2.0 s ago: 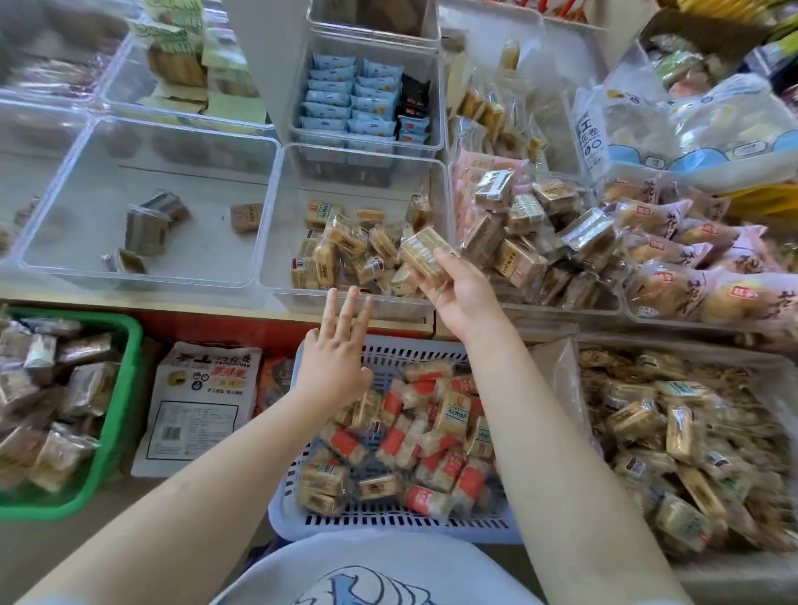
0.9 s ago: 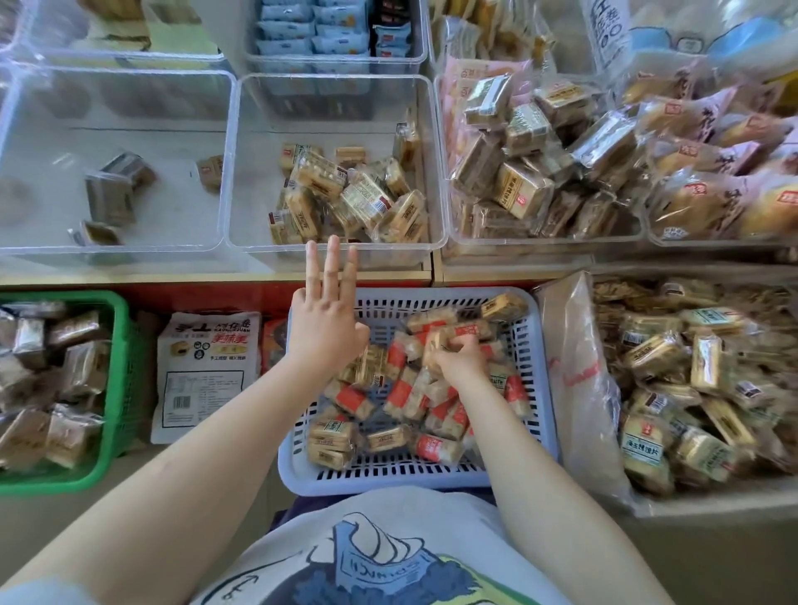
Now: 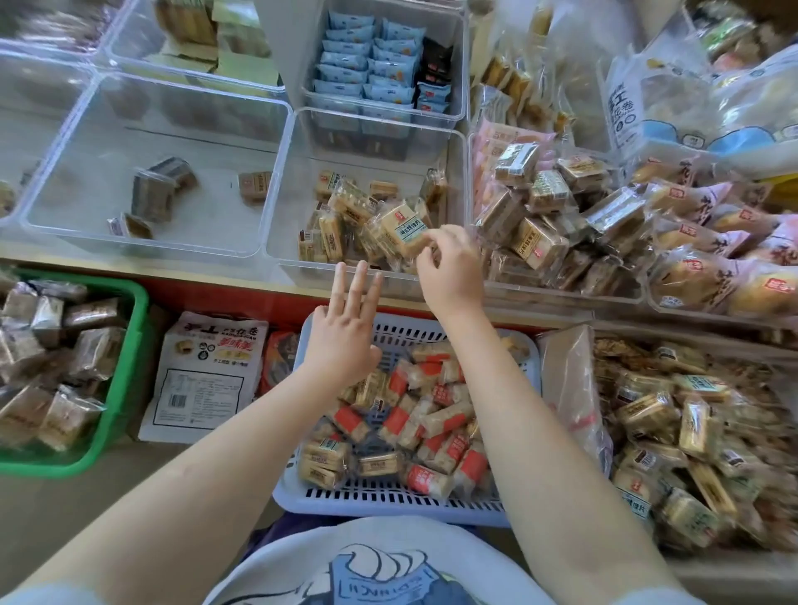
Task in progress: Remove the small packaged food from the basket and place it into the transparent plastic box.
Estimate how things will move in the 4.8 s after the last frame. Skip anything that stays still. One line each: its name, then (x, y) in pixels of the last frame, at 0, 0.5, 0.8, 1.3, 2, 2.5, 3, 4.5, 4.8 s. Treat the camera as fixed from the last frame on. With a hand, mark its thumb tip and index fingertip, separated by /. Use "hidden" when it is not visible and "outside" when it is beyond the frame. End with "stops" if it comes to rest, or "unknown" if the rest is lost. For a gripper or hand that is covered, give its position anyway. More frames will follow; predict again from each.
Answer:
small wrapped cracker packet: (370, 389) (370, 383) (379, 375) (454, 238) (408, 184) stops
small wrapped cracker packet: (488, 420) (488, 420) (488, 420) (488, 420) (488, 420) (486, 415) (456, 377) (322, 263) (322, 263)
small wrapped cracker packet: (379, 464) (379, 464) (379, 464) (379, 464) (379, 464) (379, 464) (379, 464) (375, 466) (387, 428)
left hand: (371, 337)/(374, 268) (374, 323)/(373, 272) (375, 324)/(371, 272) (376, 319)/(372, 266) (377, 323)/(374, 286) (441, 394)/(445, 385) (448, 382)/(444, 363) (323, 410)/(333, 409) (338, 404)/(343, 401)
right hand: (431, 250)/(422, 239) (369, 387)/(391, 371) (371, 374)/(396, 371) (470, 240)/(443, 242) (478, 334)/(464, 332) (480, 424)/(501, 401) (468, 362)/(476, 357) (392, 474)/(381, 449) (393, 419)/(400, 415)

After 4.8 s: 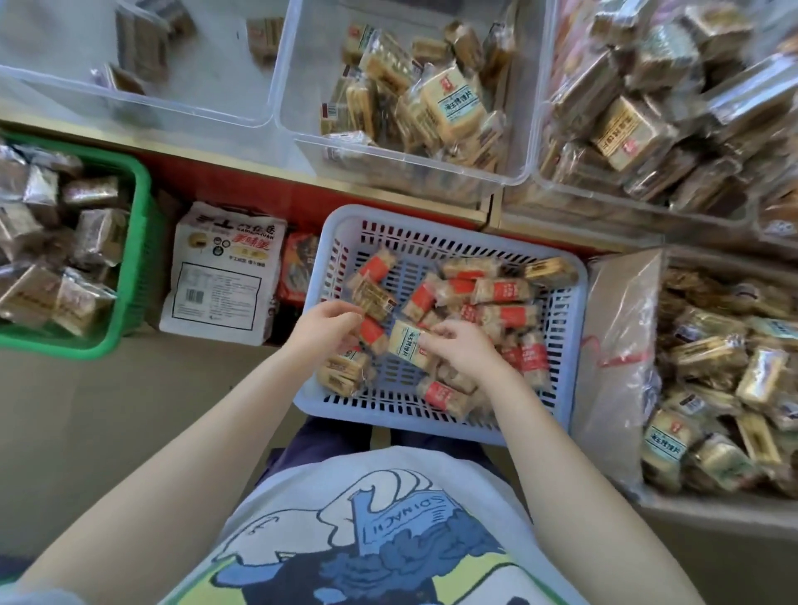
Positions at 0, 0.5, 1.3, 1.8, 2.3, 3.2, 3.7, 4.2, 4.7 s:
small wrapped cracker packet: (410, 344) (444, 186) (471, 82) (471, 82) (471, 82) hidden hidden hidden hidden
small wrapped cracker packet: (349, 363) (349, 363) (349, 363) (346, 356) (403, 85) (429, 110) stops
small wrapped cracker packet: (338, 382) (338, 382) (338, 382) (338, 382) (338, 382) (338, 378) (355, 343) (433, 158) (386, 13)
left hand: (360, 314)/(366, 312) (405, 193)/(404, 184) (308, 310)/(302, 300) (303, 323)/(304, 322) (342, 190)/(327, 119) (315, 337)/(302, 303) (311, 301)/(306, 284) (361, 142)/(365, 121) (357, 182)/(361, 128)
right hand: (418, 335)/(426, 332) (461, 188)/(450, 205) (359, 327)/(364, 323) (342, 357)/(359, 339) (389, 89)/(419, 84) (342, 383)/(353, 367) (363, 328)/(359, 339) (440, 137)/(433, 155) (429, 163)/(420, 170)

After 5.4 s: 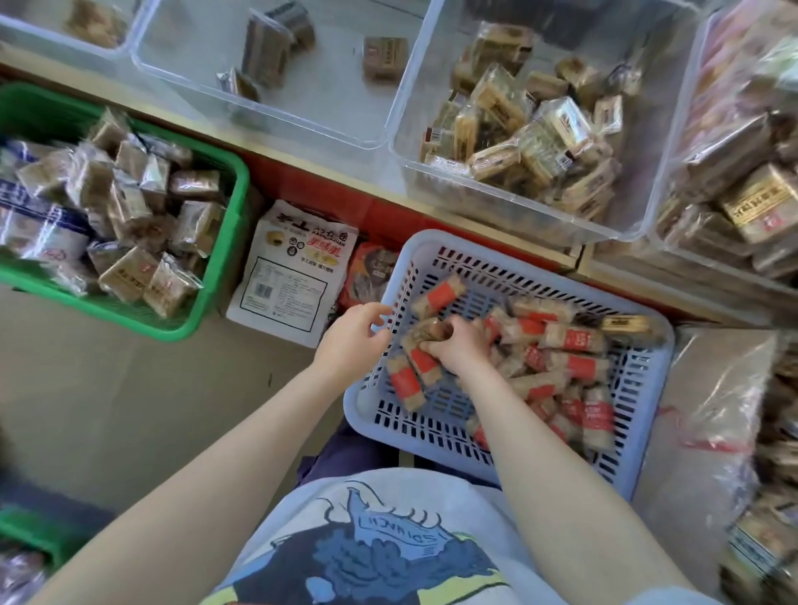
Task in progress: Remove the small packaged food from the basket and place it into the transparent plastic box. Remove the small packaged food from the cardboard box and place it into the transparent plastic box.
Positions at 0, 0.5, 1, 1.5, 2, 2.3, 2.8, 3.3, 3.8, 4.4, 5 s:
small wrapped cracker packet: (428, 333) (522, 303) (562, 127) (562, 127) (562, 127) (562, 127) (562, 127) hidden hidden hidden hidden
small wrapped cracker packet: (630, 328) (630, 328) (635, 330) (641, 331) (621, 335) (656, 298) (581, 203) (517, 127) (456, 128) stops
left hand: (385, 322)/(390, 303) (521, 322)/(549, 274) (545, 172)/(536, 181) (566, 311)/(560, 317) (567, 322)/(557, 329) (647, 315)/(619, 286) (493, 216)/(495, 182) (464, 236)/(488, 146) (491, 219)/(503, 154) (789, 460)/(773, 443) outside
right hand: (421, 340)/(443, 327) (524, 290)/(491, 301) (653, 305)/(615, 309) (666, 353)/(677, 330) (659, 347)/(652, 330) (714, 314)/(732, 279) (601, 203)/(612, 198) (533, 134)/(544, 129) (622, 219)/(594, 217) outside outside

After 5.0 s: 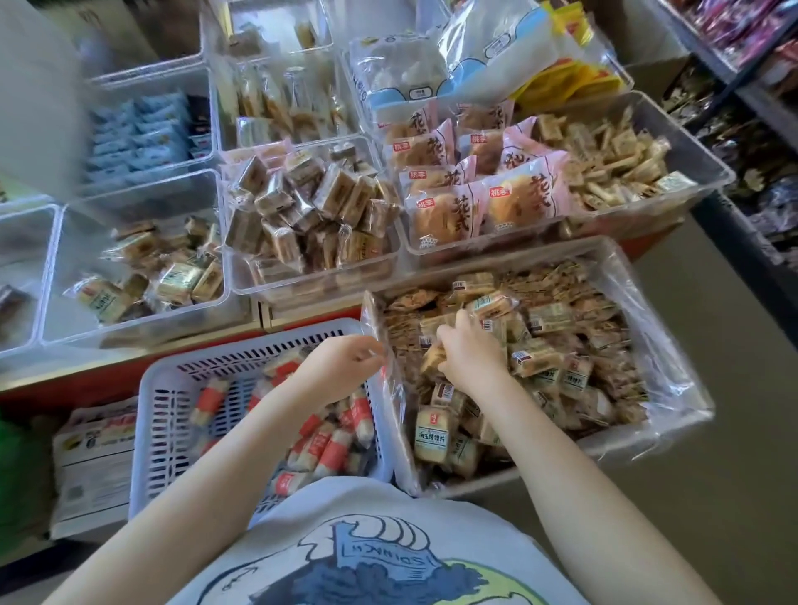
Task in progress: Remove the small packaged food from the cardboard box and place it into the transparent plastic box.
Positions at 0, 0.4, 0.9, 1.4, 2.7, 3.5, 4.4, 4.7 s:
small wrapped cracker packet: (435, 355) (316, 325) (167, 268) (167, 268) hidden hidden hidden hidden
small wrapped cracker packet: hidden hidden hidden (446, 393) (162, 264) (192, 277) stops
small wrapped cracker packet: hidden hidden (435, 330) (435, 330) (435, 330) (421, 329) (250, 304) (103, 274)
left hand: (380, 355)/(387, 351) (300, 324)/(305, 323) (166, 300)/(179, 298) (332, 353)/(340, 351) (177, 291)/(166, 260) (333, 347)/(346, 332) (264, 326)/(251, 273) (123, 280)/(110, 245)
right hand: (450, 355)/(444, 339) (319, 310)/(324, 307) (258, 325)/(251, 334) (439, 389)/(445, 365) (256, 314)/(256, 324) (439, 331)/(434, 314) (241, 316)/(246, 271) (209, 314)/(207, 271)

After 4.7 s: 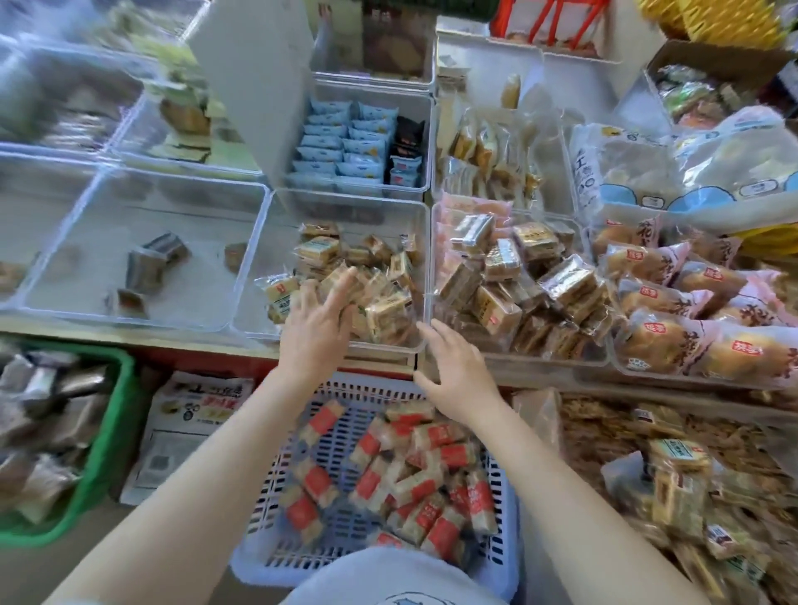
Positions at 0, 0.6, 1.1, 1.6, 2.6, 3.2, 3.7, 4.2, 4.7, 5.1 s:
small wrapped cracker packet: (677, 499) (677, 499) (670, 492) (584, 464) (358, 270) (351, 268) stops
small wrapped cracker packet: hidden hidden hidden hidden hidden (661, 574) (635, 576) (578, 469) (352, 291) (350, 300)
left hand: (349, 305)/(349, 265) (407, 360)/(404, 348) (546, 463)/(539, 469) (572, 497)/(580, 423) (363, 289)/(366, 256) (458, 403)/(454, 403) (550, 497)/(546, 490) (560, 491)/(578, 425) (360, 311)/(345, 270) (373, 326)/(354, 302)
right hand: (415, 367)/(421, 319) (455, 383)/(453, 346) (650, 510)/(685, 491) (594, 484)/(593, 441) (418, 381)/(414, 333) (524, 406)/(516, 401) (586, 576)/(613, 540) (568, 455)/(557, 442) (419, 380)/(421, 327) (430, 375)/(422, 331)

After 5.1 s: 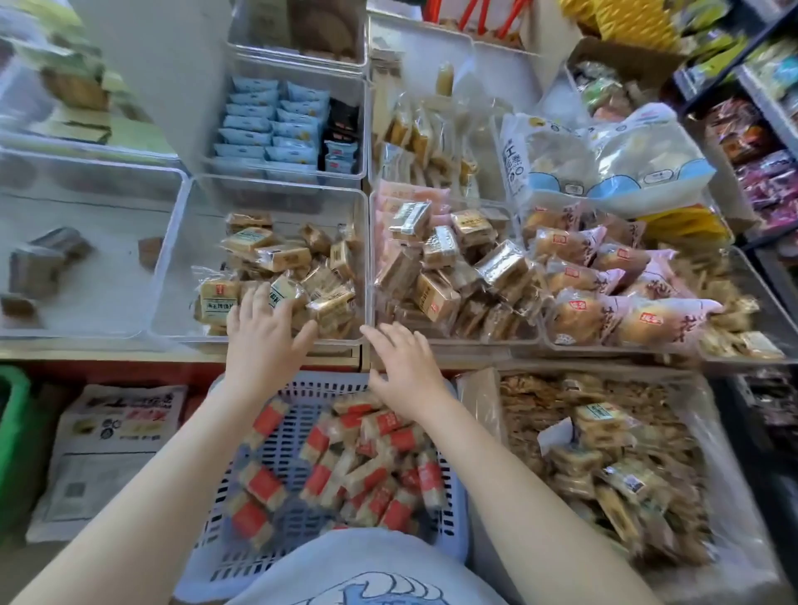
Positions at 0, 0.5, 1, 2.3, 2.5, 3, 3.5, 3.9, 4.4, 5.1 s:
small wrapped cracker packet: (575, 459) (574, 461) (573, 463) (209, 289) (226, 303) stops
small wrapped cracker packet: hidden hidden hidden (573, 470) (573, 470) (573, 470) (577, 472) (590, 447) (367, 347) (309, 242)
left hand: (311, 320)/(291, 297) (490, 431)/(484, 432) (519, 461)/(513, 456) (232, 304)/(222, 258) (264, 321)/(239, 288) (425, 408)/(423, 402) (525, 476)/(522, 472) (525, 457)/(525, 423) (379, 362)/(359, 315) (341, 296)/(333, 286)
right hand: (374, 366)/(364, 323) (559, 470)/(572, 443) (580, 486)/(586, 448) (335, 358)/(343, 320) (337, 362)/(342, 323) (468, 423)/(467, 404) (565, 497)/(580, 460) (587, 456)/(594, 453) (407, 353)/(406, 338) (357, 375)/(355, 318)

